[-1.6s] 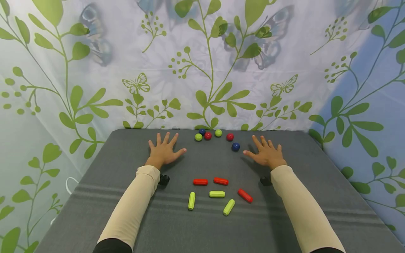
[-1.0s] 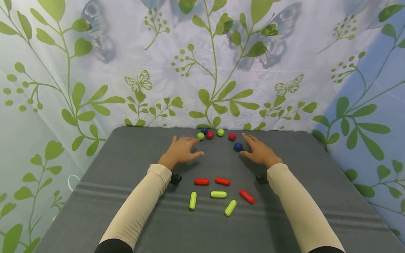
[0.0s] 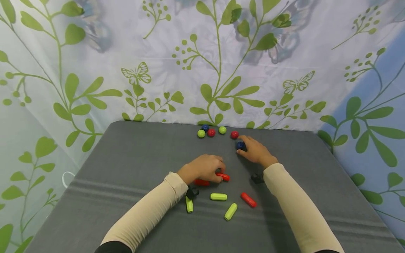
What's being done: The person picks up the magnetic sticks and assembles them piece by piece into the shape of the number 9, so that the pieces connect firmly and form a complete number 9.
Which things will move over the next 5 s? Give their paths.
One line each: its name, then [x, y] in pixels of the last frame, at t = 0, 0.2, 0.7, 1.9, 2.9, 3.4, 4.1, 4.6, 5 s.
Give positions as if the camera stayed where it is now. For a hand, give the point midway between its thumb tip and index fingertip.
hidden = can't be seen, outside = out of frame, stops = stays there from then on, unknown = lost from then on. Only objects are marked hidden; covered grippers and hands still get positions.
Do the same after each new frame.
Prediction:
red magnetic stick: [223, 176] [218, 167] [212, 152] [215, 150] [217, 151] stops
blue magnetic ball: [240, 145] [240, 146] [241, 146] [238, 147] [233, 150] [230, 151] stops
left hand: [224, 178] [220, 169] [214, 154] [216, 153] stops
right hand: [241, 144] [241, 145] [242, 145] [241, 149] [235, 152] [232, 153] stops

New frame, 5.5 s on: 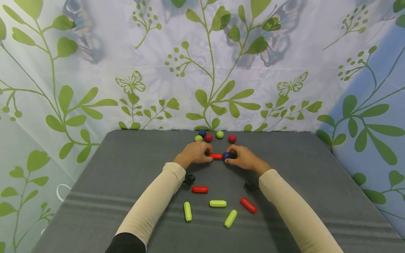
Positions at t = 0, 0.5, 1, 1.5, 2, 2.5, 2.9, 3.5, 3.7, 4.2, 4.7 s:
lime green magnetic ball: [199, 139] [199, 139] [199, 139] [199, 138] [199, 139] [199, 142] [196, 146] [198, 151] [200, 153] [206, 156] [206, 155]
left hand: [214, 157] [200, 148] [199, 141] [202, 139] [202, 140] [201, 143] [199, 147] [201, 153] [202, 154] [208, 157] [208, 158]

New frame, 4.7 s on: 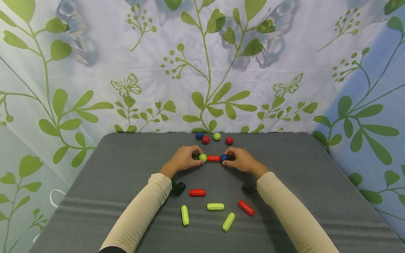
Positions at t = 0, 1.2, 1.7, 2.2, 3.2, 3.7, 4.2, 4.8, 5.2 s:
red magnetic stick: [197, 193] [197, 193] [197, 193] [197, 193] [197, 193] [197, 193] [197, 192] [196, 190] [193, 174]
left hand: [205, 160] [205, 160] [205, 159] [205, 159] [201, 168] [198, 188] [195, 194] [194, 191] [191, 176]

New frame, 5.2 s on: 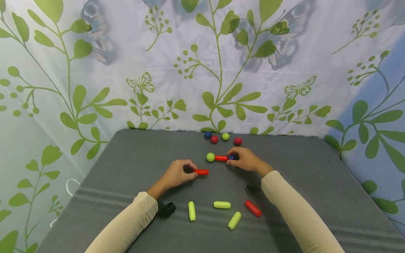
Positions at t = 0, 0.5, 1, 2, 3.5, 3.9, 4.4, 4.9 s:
red magnetic stick: [201, 172] [201, 162] [203, 162] [209, 165] stops
left hand: [200, 174] [202, 165] [203, 166] [210, 171] [202, 177] [194, 199] [195, 204] [194, 203]

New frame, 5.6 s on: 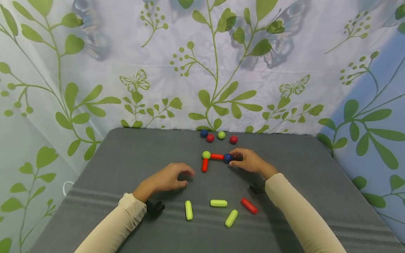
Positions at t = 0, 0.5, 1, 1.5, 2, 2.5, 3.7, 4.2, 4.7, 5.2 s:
blue magnetic ball: [204, 134] [204, 134] [205, 133] [203, 134] [199, 146] [197, 168] [202, 172] stops
left hand: [193, 180] [201, 135] [208, 133] [207, 135] [203, 147] [201, 170] [205, 175] [205, 174] [205, 173] [209, 168]

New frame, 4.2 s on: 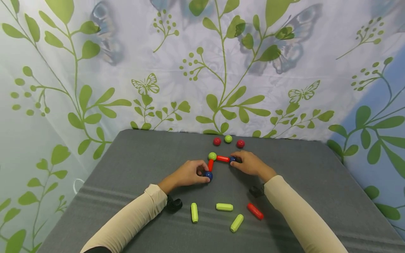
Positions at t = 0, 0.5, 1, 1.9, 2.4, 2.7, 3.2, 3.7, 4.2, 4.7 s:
right hand: [233, 160] [234, 160] [233, 160] [233, 158] [222, 158] [220, 158] [216, 157] [216, 157] [221, 156] [224, 189]

